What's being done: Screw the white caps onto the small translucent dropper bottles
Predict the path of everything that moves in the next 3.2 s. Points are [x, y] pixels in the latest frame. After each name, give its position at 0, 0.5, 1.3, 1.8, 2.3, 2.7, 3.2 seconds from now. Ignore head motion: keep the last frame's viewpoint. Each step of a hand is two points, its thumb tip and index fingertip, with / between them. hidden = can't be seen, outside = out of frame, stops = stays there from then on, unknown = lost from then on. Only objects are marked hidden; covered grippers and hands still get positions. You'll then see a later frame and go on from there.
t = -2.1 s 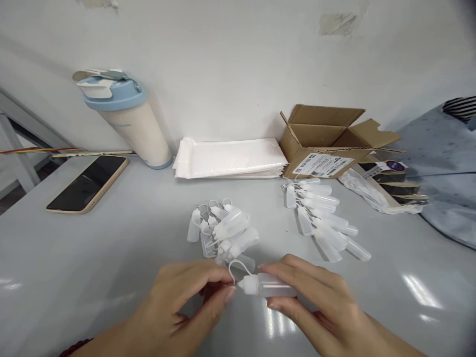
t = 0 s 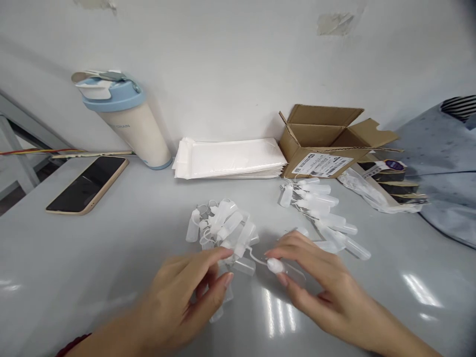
small translucent dropper bottle with white cap: [287, 271] [282, 289] [275, 299] [275, 299] [276, 303] stops
right hand: [283, 273]/[266, 263] [279, 295]/[257, 281] [273, 300]/[249, 289] [273, 301]/[248, 291] [271, 303]/[249, 301] stops

